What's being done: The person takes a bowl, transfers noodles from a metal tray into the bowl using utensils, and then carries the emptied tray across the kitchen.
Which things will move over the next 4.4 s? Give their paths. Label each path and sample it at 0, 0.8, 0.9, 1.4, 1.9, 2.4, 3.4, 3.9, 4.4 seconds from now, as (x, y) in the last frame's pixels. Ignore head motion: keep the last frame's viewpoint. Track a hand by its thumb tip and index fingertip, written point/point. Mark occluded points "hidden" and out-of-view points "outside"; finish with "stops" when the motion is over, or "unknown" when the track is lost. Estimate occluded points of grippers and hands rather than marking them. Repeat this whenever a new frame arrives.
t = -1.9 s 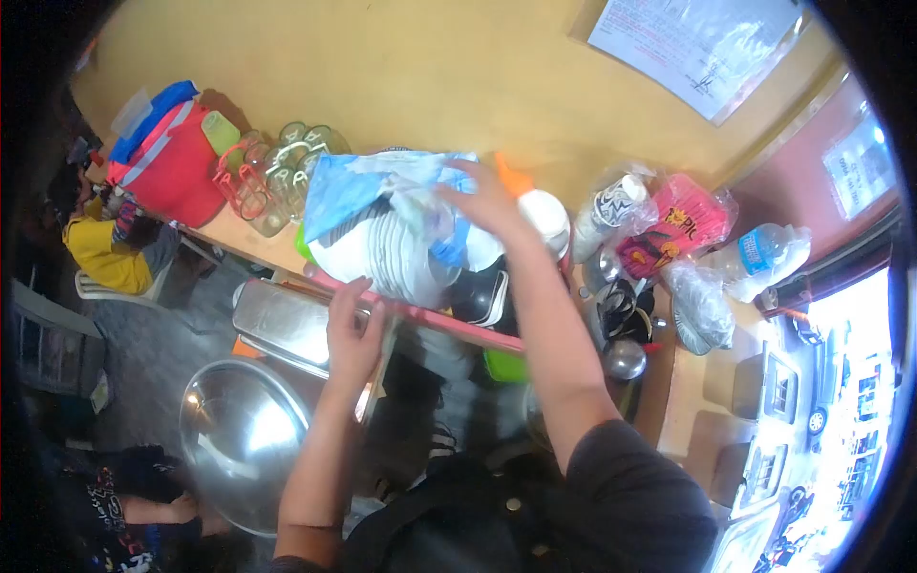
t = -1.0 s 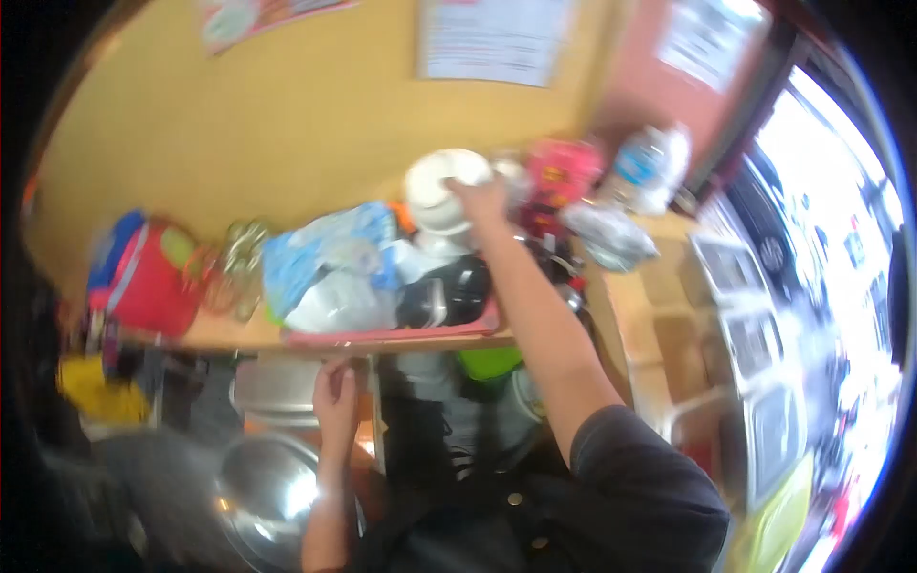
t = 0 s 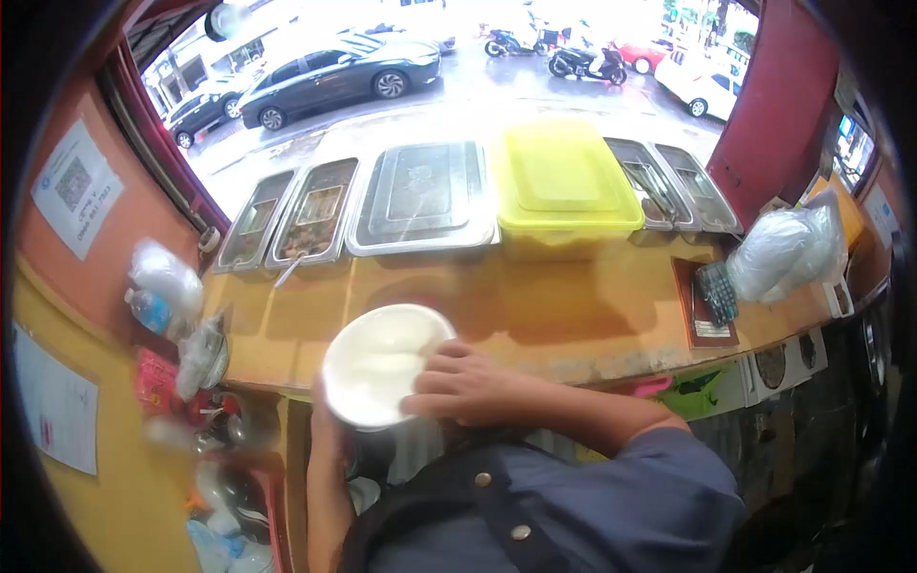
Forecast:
white bowl: (387, 365) (493, 316) stops
large clear plastic lid: (423, 193) (389, 150) (349, 124) (280, 194) (270, 215) stops
metal pasta server: hidden (400, 204) (400, 204) (401, 217) (404, 202) (446, 158) (429, 184) (423, 187) (453, 168)
left hand: (315, 372)/(341, 365) (323, 177)/(324, 162) (283, 168)/(281, 160) (253, 219)/(262, 219) (258, 254)/(263, 252) (242, 279)/(255, 279) (395, 251)/(419, 263) stops
right hand: (433, 408)/(409, 407) (519, 348)/(514, 329) (518, 322)/(514, 303) (398, 222)/(413, 220) (403, 215)/(415, 220) (472, 169)/(474, 165) (455, 194)/(451, 186) (472, 178)/(445, 184) (480, 166)/(480, 166)

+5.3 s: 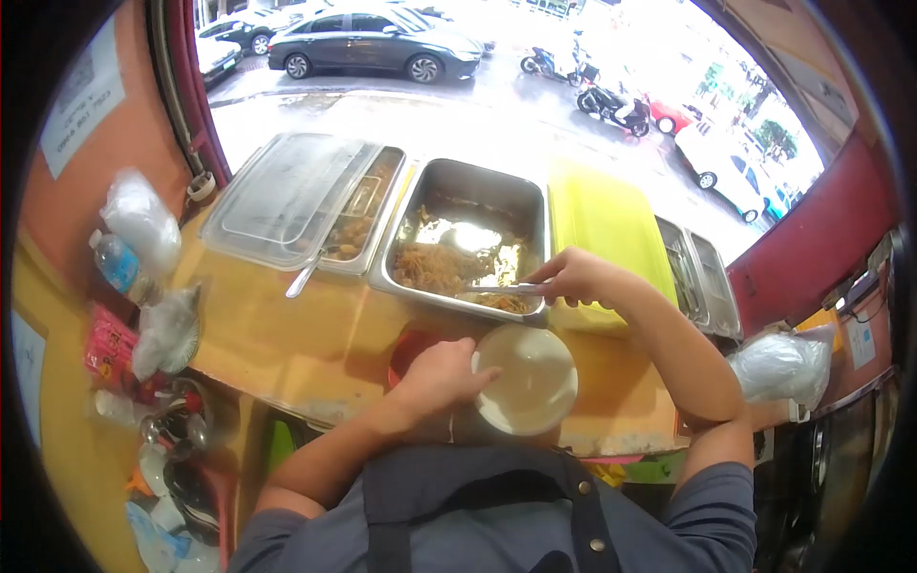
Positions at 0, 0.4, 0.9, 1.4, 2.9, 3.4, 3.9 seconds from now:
white bowl: (524, 380) (530, 386) (433, 309) (457, 233) (398, 191) (368, 193) (409, 203)
metal pasta server: (499, 289) (514, 258) (546, 166) (586, 115) (492, 296) (533, 243) (607, 136)
left hand: (497, 369)/(465, 357) (496, 386)/(483, 368) (376, 299)/(397, 300) (405, 206)/(440, 222) (365, 221)/(346, 212) (326, 204)/(327, 198) (368, 204)/(390, 200)
right hand: (539, 294)/(529, 287) (572, 264)/(561, 256) (620, 178)/(608, 172) (687, 137)/(663, 124) (523, 299)/(510, 294) (602, 249)/(586, 243) (657, 150)/(643, 147)

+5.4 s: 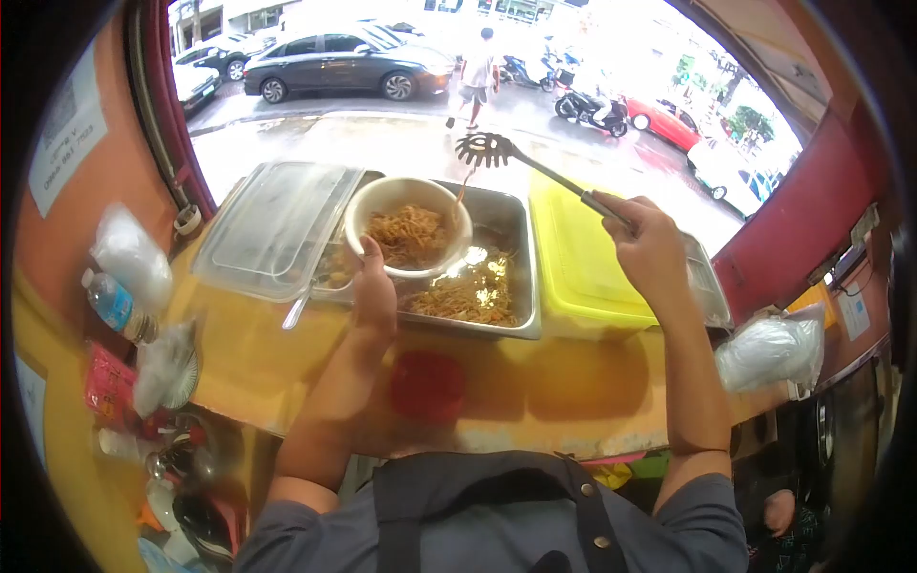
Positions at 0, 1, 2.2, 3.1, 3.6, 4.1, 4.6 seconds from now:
white bowl: (408, 228) (395, 222) (364, 225) (445, 245) (443, 246) (409, 226) (407, 250)
metal pasta server: (550, 175) (478, 279) (508, 262) (524, 229) (563, 198) (533, 303) (546, 227)
left hand: (362, 236)/(375, 225) (360, 245)/(343, 228) (313, 250)/(322, 234) (391, 239)/(419, 239) (390, 239)/(421, 239) (373, 228)/(361, 212) (366, 252)/(376, 243)
right hand: (615, 222)/(596, 200) (550, 286)/(526, 277) (572, 261)/(556, 257) (593, 233)/(571, 219) (637, 244)/(614, 228) (599, 321)/(589, 309) (621, 273)/(597, 255)

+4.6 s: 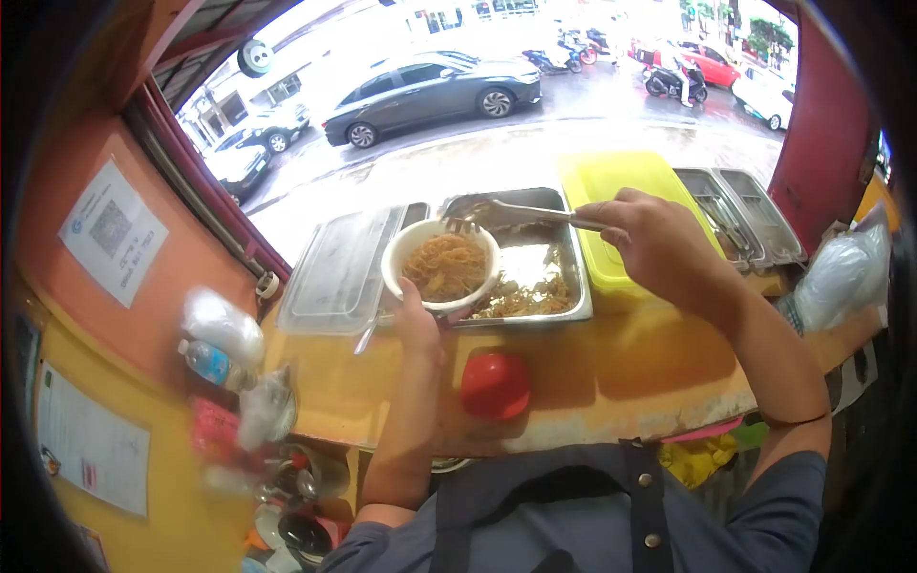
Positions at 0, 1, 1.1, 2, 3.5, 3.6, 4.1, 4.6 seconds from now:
white bowl: (441, 266) (412, 242) stops
metal pasta server: (533, 212) (508, 214) (508, 234) (513, 245) (534, 271) (533, 274) (507, 298) (511, 265)
left hand: (403, 277)/(416, 267) (386, 270)/(379, 272) (386, 268)/(380, 268) stops
right hand: (622, 233)/(593, 222) (541, 235)/(538, 223) (536, 253)/(535, 244) (565, 217)/(543, 227) (583, 249)/(586, 256) (582, 245)/(580, 253) (564, 286)/(546, 283) (560, 246)/(551, 246)

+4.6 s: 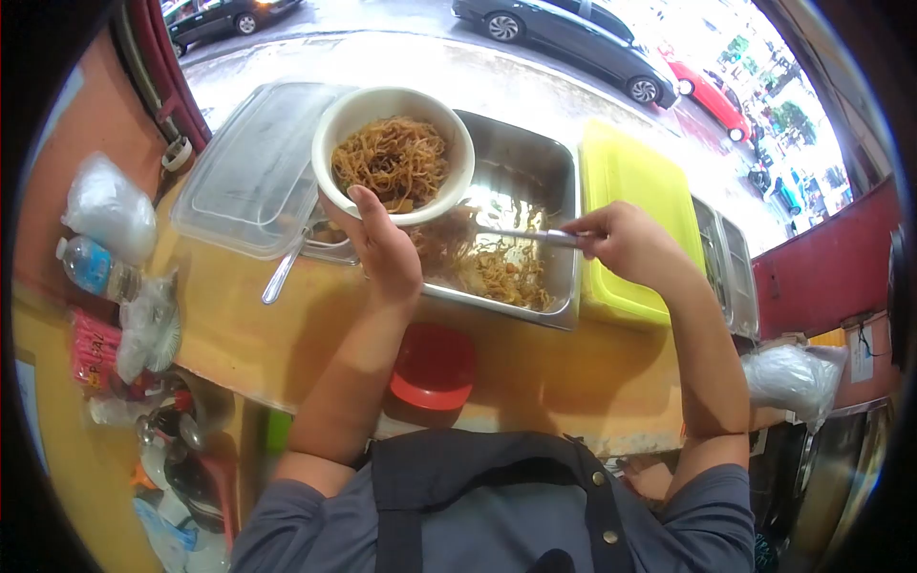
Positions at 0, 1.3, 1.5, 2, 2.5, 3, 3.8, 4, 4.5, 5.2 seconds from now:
white bowl: (393, 156) (375, 184) (410, 187) (470, 215) (485, 223) (441, 178) (413, 152) stops
metal pasta server: (509, 233) (621, 154) (664, 108) (585, 213) (650, 230) (651, 192) (565, 171) (551, 183) (519, 229) (499, 191)
left hand: (351, 189)/(333, 169) (302, 197)/(312, 176) (337, 193)/(348, 176) (390, 198)/(442, 190) (407, 208)/(469, 208) (364, 192)/(397, 174) (352, 178)/(349, 167) (351, 182)/(349, 165) (351, 182)/(354, 161) (348, 182)/(363, 161)
right hand: (583, 242)/(568, 233) (715, 181)/(689, 170) (769, 155)/(737, 132) (680, 292)/(651, 253) (728, 338)/(716, 302) (711, 300)/(716, 257) (603, 211)/(597, 195) (593, 233)/(591, 227) (603, 247)/(575, 234) (565, 191)/(536, 191)

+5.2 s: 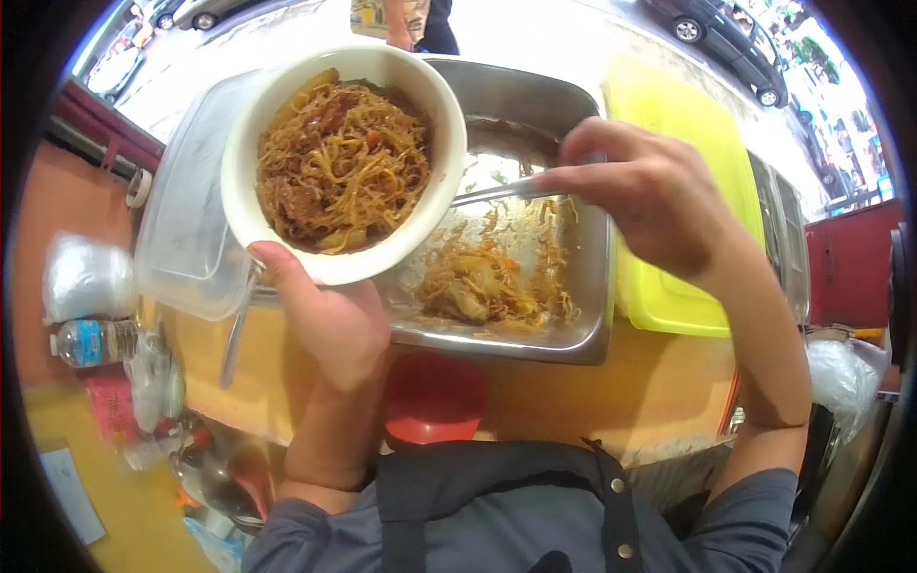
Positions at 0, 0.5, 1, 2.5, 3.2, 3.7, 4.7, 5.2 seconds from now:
metal pasta server: (484, 195) (526, 94) (494, 96) (543, 121) (548, 167) (554, 171) (555, 188) (591, 274)
right hand: (592, 184)/(546, 189) (628, 114)/(589, 94) (555, 117)/(555, 109) (649, 160)/(609, 137) (679, 187)/(622, 173) (696, 197)/(638, 176) (683, 205)/(638, 183) (710, 246)/(675, 244)

